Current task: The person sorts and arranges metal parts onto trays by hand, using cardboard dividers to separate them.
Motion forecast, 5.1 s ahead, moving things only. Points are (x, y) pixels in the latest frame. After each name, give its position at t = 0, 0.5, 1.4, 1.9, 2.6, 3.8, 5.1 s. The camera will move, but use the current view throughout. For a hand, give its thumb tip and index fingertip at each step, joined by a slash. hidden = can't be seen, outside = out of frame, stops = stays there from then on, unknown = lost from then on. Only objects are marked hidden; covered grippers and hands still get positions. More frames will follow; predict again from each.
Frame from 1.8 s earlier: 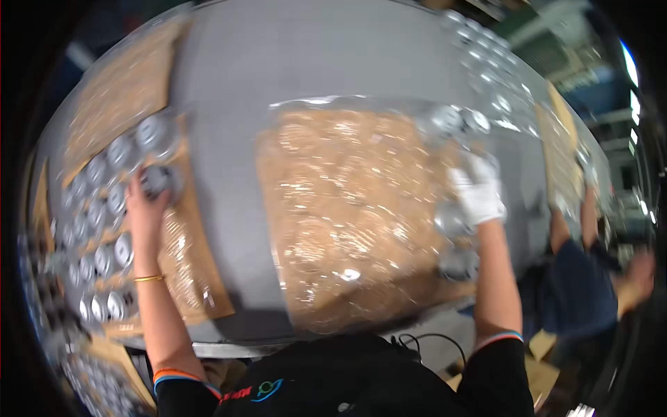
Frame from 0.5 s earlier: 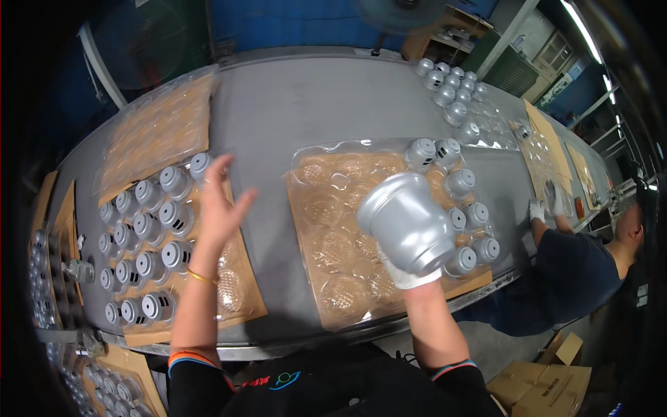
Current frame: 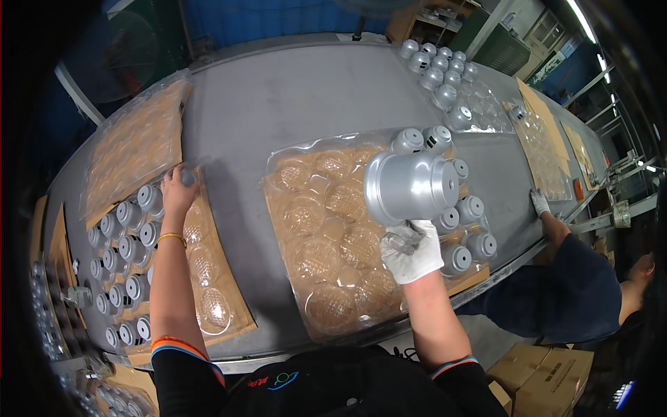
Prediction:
silver metal cup housing: (411, 188) (400, 179) (425, 171) (428, 184) stops
silver metal cup housing: (187, 178) (183, 180) (233, 185) (246, 215) (362, 169) (387, 140) (453, 154)
silver metal cup housing: (151, 199) (151, 199) (151, 199) (151, 199) (154, 201) (147, 192) (260, 230)
left hand: (195, 185)/(180, 164) (186, 187)/(173, 165) (246, 212)/(203, 181) (253, 237)/(255, 258) (166, 196)/(148, 179) (150, 202)/(138, 178) (264, 253)/(240, 220)
right hand: (411, 205)/(409, 205) (417, 189)/(413, 187) (413, 165)/(408, 160) (365, 175)/(359, 169) (365, 167)/(357, 167) (402, 155)/(400, 151) (455, 175)/(449, 162)

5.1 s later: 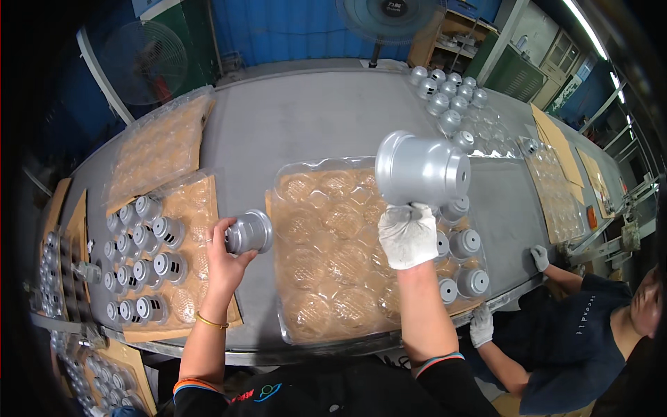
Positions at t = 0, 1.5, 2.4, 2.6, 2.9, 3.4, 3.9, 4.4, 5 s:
silver metal cup housing: (422, 171) (370, 174) stops
silver metal cup housing: (248, 232) (304, 217) (325, 201) (330, 194) (382, 199) (379, 212) stops
silver metal cup housing: (170, 267) (170, 267) (172, 266) (170, 266) (159, 262) (211, 249) (317, 249) (334, 221) (398, 246)
silver metal cup housing: (168, 230) (168, 230) (168, 230) (168, 230) (168, 230) (168, 230) (170, 230) (172, 229) (205, 216)
left hand: (252, 255)/(233, 222) (171, 257)/(148, 241) (178, 267)/(156, 251) (176, 268)/(156, 254) (169, 268)/(143, 259) (230, 274)/(195, 268) (182, 219)/(158, 198) (175, 231)/(160, 212) (218, 235)/(184, 211)
right hand: (421, 190)/(413, 178) (296, 219)/(290, 219) (352, 213)/(346, 218) (358, 211)/(355, 208) (393, 211)/(392, 209) (328, 232)/(328, 218) (333, 235)/(308, 225) (353, 236)/(349, 242) (409, 260)/(412, 256)

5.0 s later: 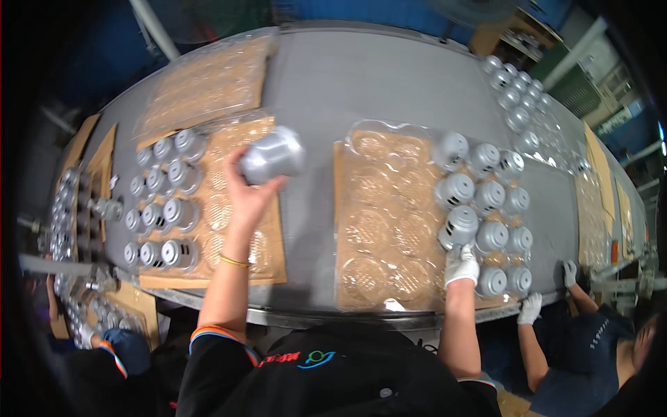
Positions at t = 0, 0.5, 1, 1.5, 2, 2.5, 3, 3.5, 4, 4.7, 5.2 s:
silver metal cup housing: (272, 156) (342, 231) (418, 225) (454, 251) (460, 277) (447, 284) stops
silver metal cup housing: (178, 253) (178, 253) (177, 254) (165, 247) (255, 240) (351, 268) (422, 176) (420, 141) (404, 142) stops
silver metal cup housing: (182, 175) (182, 175) (182, 175) (182, 175) (182, 175) (182, 175) (182, 175) (183, 177) (187, 147) (337, 158) (332, 159)
left hand: (284, 180)/(246, 147) (339, 261)/(341, 289) (183, 252)/(162, 240) (174, 248)/(146, 240) (284, 269)/(229, 235) (297, 249)/(287, 244) (206, 157)/(188, 137) (190, 174)/(175, 161) (224, 173)/(184, 149) (189, 212)/(171, 197) (193, 196)/(172, 178)
right hand: (466, 243)/(468, 240) (377, 239)/(378, 222) (431, 231)/(423, 232) (466, 272)/(460, 279) (465, 294)/(488, 288) (402, 237)/(380, 245) (424, 186)/(418, 190) (430, 154)/(430, 149) (297, 153)/(296, 145) (368, 164)/(357, 165) (369, 176)/(364, 189)

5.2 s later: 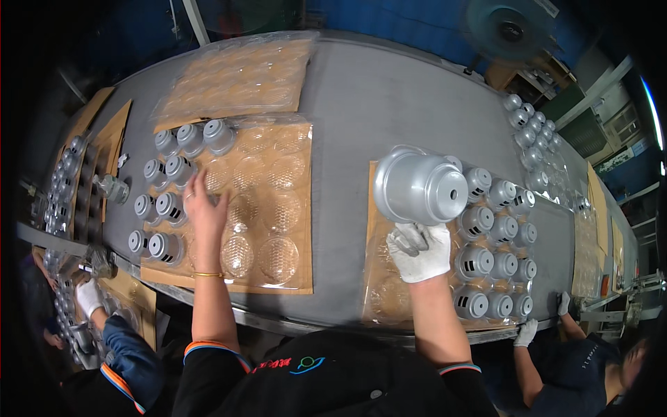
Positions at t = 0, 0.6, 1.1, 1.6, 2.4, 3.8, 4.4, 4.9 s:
silver metal cup housing: (420, 188) (565, 223) (531, 286) (585, 232) stops
silver metal cup housing: (209, 207) (219, 211) (190, 211) (233, 194) (337, 238) (359, 247) (393, 209) (443, 204)
left hand: (223, 192)/(204, 168) (346, 211)/(342, 176) (192, 210)/(175, 193) (255, 213)/(207, 191) (351, 261)/(332, 194) (355, 240)/(353, 189) (335, 195)/(344, 176) (182, 194)/(170, 181)
right hand: (430, 205)/(428, 217) (519, 227)/(508, 232) (514, 287)/(516, 284) (546, 235)/(547, 229) (385, 236)/(382, 238) (391, 265)/(391, 252) (422, 220)/(413, 205) (454, 217)/(450, 212)

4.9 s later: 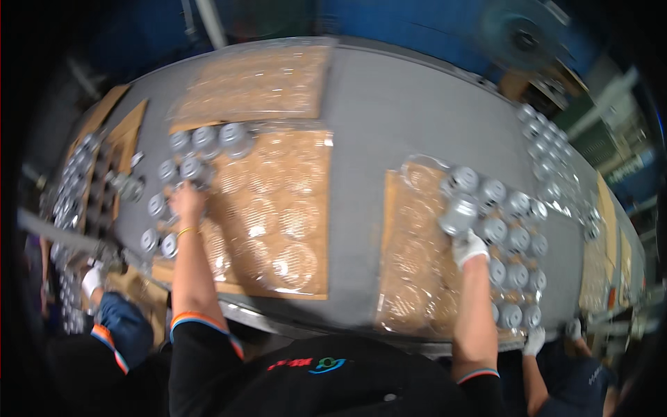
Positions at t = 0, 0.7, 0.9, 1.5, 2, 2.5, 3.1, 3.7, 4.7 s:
silver metal cup housing: (184, 204) (277, 191) (350, 215) (433, 206) (442, 238) (477, 279) (430, 265) (425, 287) (457, 270)
silver metal cup housing: (171, 245) (171, 245) (171, 245) (179, 245) (173, 231) (274, 207) (291, 244) (291, 244) (332, 230)
left hand: (200, 195)/(188, 181) (299, 219)/(267, 188) (327, 242)/(334, 238) (186, 248)/(162, 235) (183, 233)/(154, 226) (284, 221)/(249, 191) (397, 295)/(402, 251) (398, 224)/(393, 221) (341, 261)/(312, 224)
right hand: (469, 228)/(465, 223) (360, 221)/(359, 193) (391, 218)/(387, 226) (436, 220)/(436, 227) (459, 254)/(451, 259) (471, 283)/(467, 293) (431, 267)/(421, 274) (392, 291)/(396, 270) (468, 273)/(482, 254)

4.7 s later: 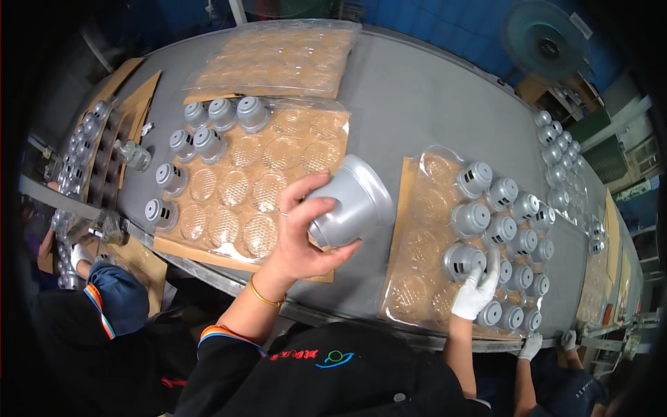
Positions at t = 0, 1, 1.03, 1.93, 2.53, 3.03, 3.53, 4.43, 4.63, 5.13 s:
silver metal cup housing: (349, 203) (468, 220) (466, 220) (451, 304) hidden hidden hidden hidden hidden hidden
silver metal cup housing: (160, 213) (159, 209) (158, 210) (346, 202) (458, 206) (447, 153) (439, 163) (444, 138) hidden hidden
silver metal cup housing: (252, 113) (252, 113) (252, 113) (252, 113) (252, 113) (252, 113) (247, 109) (407, 155) (429, 146) (442, 168)
left hand: (353, 239)/(329, 195) (165, 207)/(147, 195) (164, 206)/(145, 196) (340, 230)/(315, 184) (301, 134)/(295, 100) (298, 115)/(277, 96) (256, 111)/(235, 94) (239, 112)/(222, 92) (213, 138)/(197, 124) (212, 140)/(194, 125)
right hand: (476, 266)/(491, 248) (469, 238)/(470, 241) (470, 239)/(471, 241) (479, 303)/(488, 291) (462, 204)/(456, 199) (457, 167)/(455, 166) (441, 186)/(450, 180) (424, 138)/(410, 128) (412, 149)/(403, 158) (447, 195)/(449, 191)

